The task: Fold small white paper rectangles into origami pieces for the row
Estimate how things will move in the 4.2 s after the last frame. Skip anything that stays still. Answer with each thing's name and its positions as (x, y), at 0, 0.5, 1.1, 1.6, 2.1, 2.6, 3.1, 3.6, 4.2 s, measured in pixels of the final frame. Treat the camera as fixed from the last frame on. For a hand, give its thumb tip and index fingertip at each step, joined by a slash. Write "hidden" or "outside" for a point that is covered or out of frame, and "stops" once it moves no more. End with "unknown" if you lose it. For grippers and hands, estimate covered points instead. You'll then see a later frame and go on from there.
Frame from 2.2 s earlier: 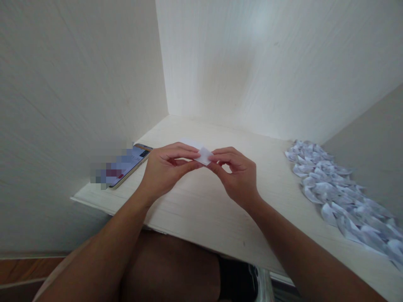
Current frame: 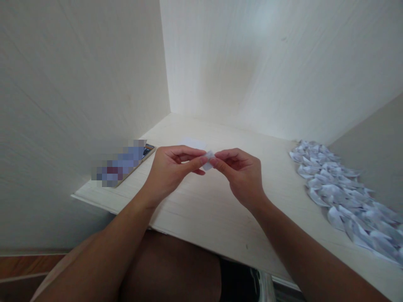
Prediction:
small white folded paper: (208, 160) (209, 160) (208, 162) (204, 164) (205, 164) (204, 166) (203, 167) (205, 165) (204, 164)
left hand: (211, 158)/(207, 154) (211, 158)/(207, 154) (209, 161)/(204, 158) (209, 162)/(201, 159) (210, 163)/(202, 157) (210, 165)/(200, 157) (211, 166)/(194, 161) (208, 169)/(200, 161) (204, 163)/(200, 160)
right hand: (208, 160)/(215, 157) (208, 160)/(212, 155) (208, 159)/(207, 158) (206, 162)/(202, 159) (207, 161)/(202, 158) (202, 165)/(202, 158) (204, 166)/(204, 159) (206, 162)/(213, 161) (205, 162)/(207, 160)

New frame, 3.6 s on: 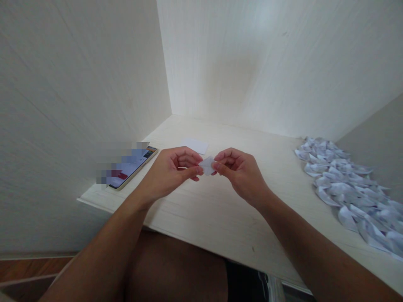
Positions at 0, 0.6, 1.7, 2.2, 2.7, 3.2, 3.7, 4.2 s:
left hand: (211, 170)/(202, 162) (206, 164)/(202, 161) (207, 170)/(205, 165) (206, 172)/(205, 161) (208, 167)/(210, 158) stops
right hand: (208, 163)/(215, 162) (207, 163)/(210, 161) (205, 167)/(208, 163) (206, 171)/(205, 165) (210, 164)/(210, 161) stops

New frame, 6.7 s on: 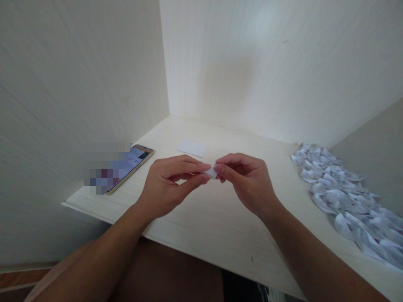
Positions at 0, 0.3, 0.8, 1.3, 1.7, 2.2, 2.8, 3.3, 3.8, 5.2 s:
small white folded paper: (211, 172) (208, 165) (208, 165) (206, 164) (206, 166) stops
left hand: (211, 176)/(217, 168) (209, 164)/(204, 158) (209, 162)/(205, 158) (206, 161)/(202, 154) (206, 163)/(200, 154) (207, 165)/(199, 157) (209, 167)/(208, 165) (207, 167)/(201, 158) (208, 167)/(204, 161) (208, 167)/(207, 167)

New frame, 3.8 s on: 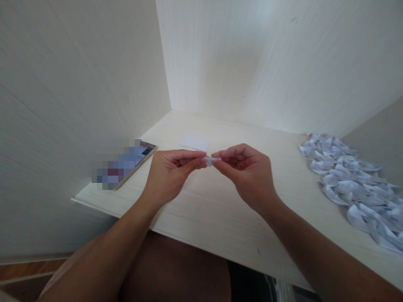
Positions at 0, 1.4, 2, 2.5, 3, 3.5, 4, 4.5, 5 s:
right hand: (209, 161)/(222, 157) (208, 162)/(223, 159) (211, 161)/(222, 157) (211, 159)/(219, 155) (209, 166)/(210, 158) (211, 160)/(214, 158) (211, 159)/(213, 156) (212, 163)/(213, 159) (212, 163)/(212, 159)

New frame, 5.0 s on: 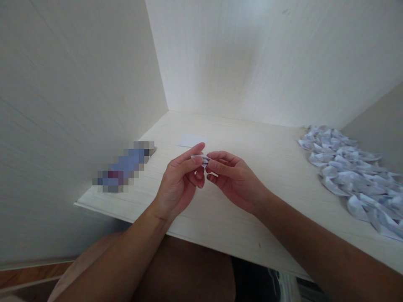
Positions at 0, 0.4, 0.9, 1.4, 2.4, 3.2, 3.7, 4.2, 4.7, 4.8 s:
small white folded paper: (205, 159) (207, 157) (205, 165) (204, 168) (201, 174) (201, 170) (203, 169) stops
left hand: (204, 157)/(205, 146) (204, 157)/(208, 149) (204, 165)/(202, 157) (201, 170)/(200, 162) (199, 177)/(200, 166) (199, 173)/(202, 167) (206, 170)/(202, 165) (208, 170)/(204, 169) (206, 166)/(207, 168) (206, 164)/(207, 167)
right hand: (208, 161)/(209, 157) (212, 158)/(214, 153) (208, 164)/(210, 158) (205, 170)/(207, 166) (200, 178)/(202, 173) (197, 171)/(201, 169) (203, 168)/(201, 166) (202, 168)/(201, 167) (207, 167)/(205, 165) (208, 166)/(204, 165)

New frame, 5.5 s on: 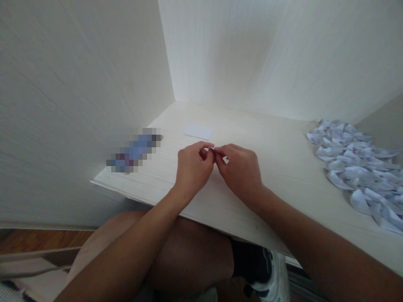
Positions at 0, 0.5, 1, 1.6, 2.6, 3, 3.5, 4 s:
small white folded paper: (212, 150) (213, 159) (213, 165) (209, 163) (213, 162) (208, 151) stops
left hand: (212, 150)/(216, 149) (209, 158)/(211, 159) (206, 164)/(208, 164) (204, 163)/(207, 162) (204, 161)/(208, 165) (202, 152)/(204, 156) (205, 153)/(207, 154) (206, 154)/(205, 156)
right hand: (217, 152)/(212, 154) (218, 157)/(212, 155) (222, 162)/(216, 166) (212, 163)/(210, 168) (212, 166)/(210, 163) (212, 153)/(209, 156) (213, 151)/(209, 156) (215, 153)/(212, 159)

